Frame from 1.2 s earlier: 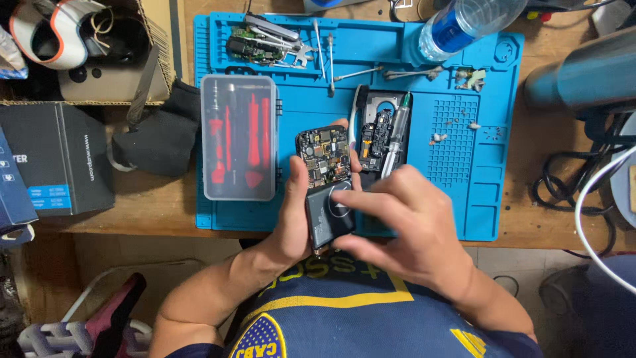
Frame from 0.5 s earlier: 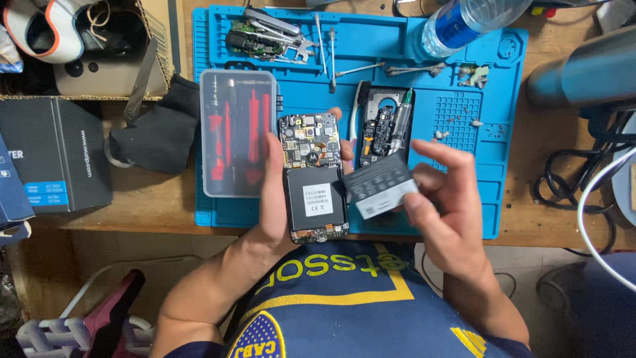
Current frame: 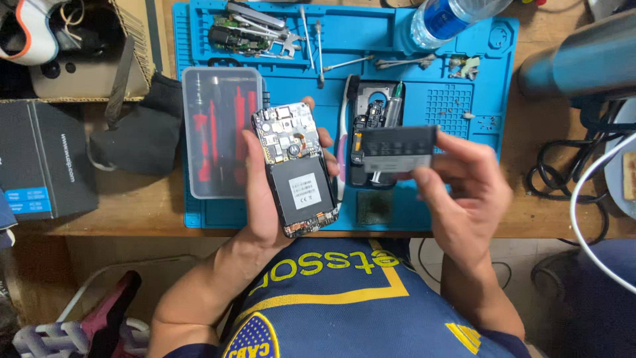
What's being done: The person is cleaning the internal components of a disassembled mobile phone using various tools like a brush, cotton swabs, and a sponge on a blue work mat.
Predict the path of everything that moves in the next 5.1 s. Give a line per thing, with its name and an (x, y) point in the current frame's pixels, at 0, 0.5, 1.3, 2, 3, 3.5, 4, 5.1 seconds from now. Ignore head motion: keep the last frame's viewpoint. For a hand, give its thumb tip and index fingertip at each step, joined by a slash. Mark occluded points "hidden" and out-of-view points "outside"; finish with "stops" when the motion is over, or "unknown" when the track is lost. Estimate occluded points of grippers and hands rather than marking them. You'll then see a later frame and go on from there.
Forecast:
opened phone with exposed circuit board: (295, 169) (307, 170) (316, 179) (306, 164) (300, 147) stops
black Motorola phone battery: (399, 150) (309, 200) (320, 201) (305, 180) (304, 161) stops
green square scouring sponge: (374, 208) (374, 208) (374, 208) (374, 208) (374, 208) (370, 208) (374, 214) (445, 107)
left hand: (244, 133)/(310, 104) (256, 132)/(325, 111) (266, 141)/(331, 119) (262, 203)/(265, 179) (320, 188)/(321, 168) (315, 184)/(320, 165) stops
right hand: (420, 169)/(440, 137) (342, 228)/(337, 223) (353, 237)/(341, 239) (323, 214)/(321, 214) (387, 225)/(409, 198) (379, 216)/(393, 196) (385, 220)/(397, 212) (459, 119)/(412, 142)

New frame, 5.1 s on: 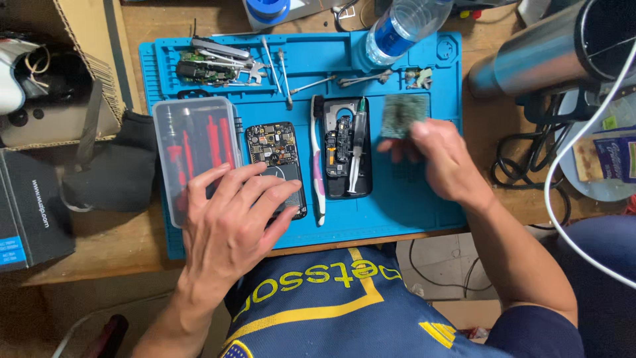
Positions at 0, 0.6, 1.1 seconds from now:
green square scouring sponge: (403, 116) (424, 155) (396, 178)
left hand: (292, 198)/(295, 184) (348, 190)/(342, 191) (352, 186)/(344, 193)
right hand: (418, 125)/(381, 150) (424, 173)/(454, 118) (397, 195)/(407, 162)

